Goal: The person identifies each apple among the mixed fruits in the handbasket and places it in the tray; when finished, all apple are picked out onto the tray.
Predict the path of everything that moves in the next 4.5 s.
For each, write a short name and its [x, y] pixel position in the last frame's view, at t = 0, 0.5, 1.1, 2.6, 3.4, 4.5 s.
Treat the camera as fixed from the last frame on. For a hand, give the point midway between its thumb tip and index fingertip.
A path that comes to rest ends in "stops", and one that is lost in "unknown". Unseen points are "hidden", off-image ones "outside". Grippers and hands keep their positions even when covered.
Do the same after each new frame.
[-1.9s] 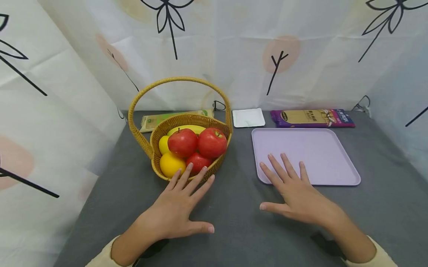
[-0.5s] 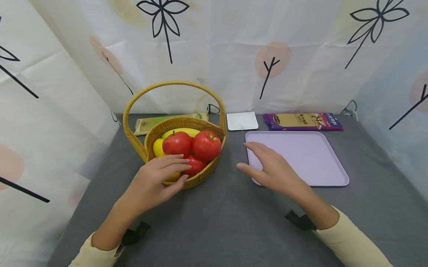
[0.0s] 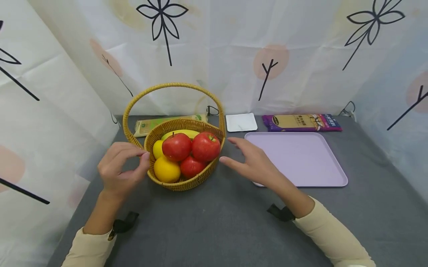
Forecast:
red apple: [206, 147] [206, 147] [206, 147] [210, 142] [244, 119] [261, 123]
left hand: [143, 154] [129, 138] [140, 147] [143, 152] stops
right hand: [223, 150] [211, 146] [204, 143] [207, 142] [242, 119] [259, 120]

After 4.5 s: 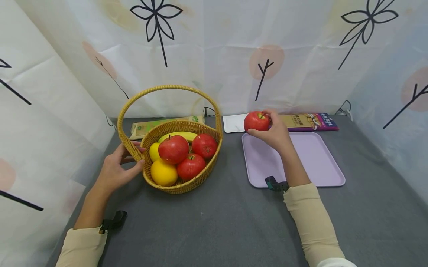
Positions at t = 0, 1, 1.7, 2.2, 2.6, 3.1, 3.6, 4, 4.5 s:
red apple: [257, 123] [254, 134] stops
right hand: [256, 121] [252, 133] [251, 131] [246, 131] [240, 133] [210, 148] [177, 146] [167, 144] [167, 146]

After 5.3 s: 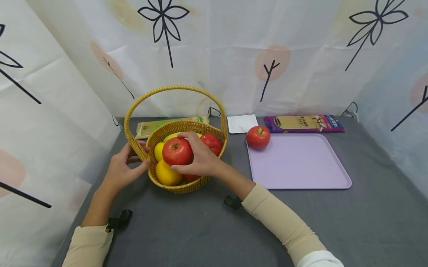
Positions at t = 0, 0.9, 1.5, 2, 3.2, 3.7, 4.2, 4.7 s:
red apple: [178, 152] [185, 155] [203, 155] [240, 133] [287, 128] [284, 134] stops
right hand: [173, 152] [180, 156] [200, 155] [240, 132] [287, 123] [283, 129] stops

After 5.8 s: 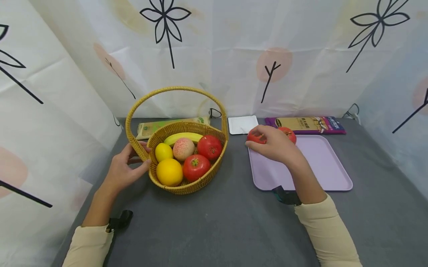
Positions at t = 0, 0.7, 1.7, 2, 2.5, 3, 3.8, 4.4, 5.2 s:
red apple: [209, 147] [209, 147] [208, 152] [203, 144] [200, 138] [200, 142] [201, 145] [208, 149] [211, 172]
right hand: [248, 140] [198, 143] [197, 145] [196, 143] [193, 135] [193, 138] [194, 143] [202, 149] [202, 174]

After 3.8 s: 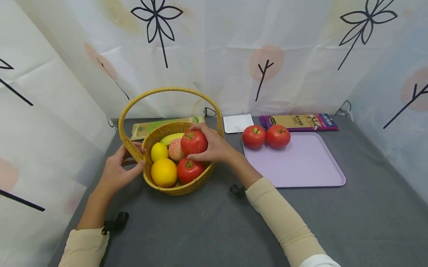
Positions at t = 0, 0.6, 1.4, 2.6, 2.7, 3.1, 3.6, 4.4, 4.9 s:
red apple: [194, 144] [201, 148] [204, 171] [270, 143] [278, 140] [298, 130] [315, 126] [310, 140] [309, 137]
right hand: [188, 142] [196, 148] [197, 173] [265, 144] [272, 139] [294, 127] [317, 118] [313, 132] [316, 134]

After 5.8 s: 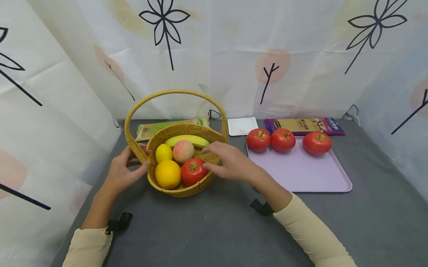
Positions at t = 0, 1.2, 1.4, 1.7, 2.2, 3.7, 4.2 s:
red apple: [195, 171] [192, 171] [192, 171] [192, 169] [191, 166] [246, 153] [261, 154]
right hand: [203, 160] [186, 176] [185, 174] [185, 171] [183, 168] [241, 153] [257, 153]

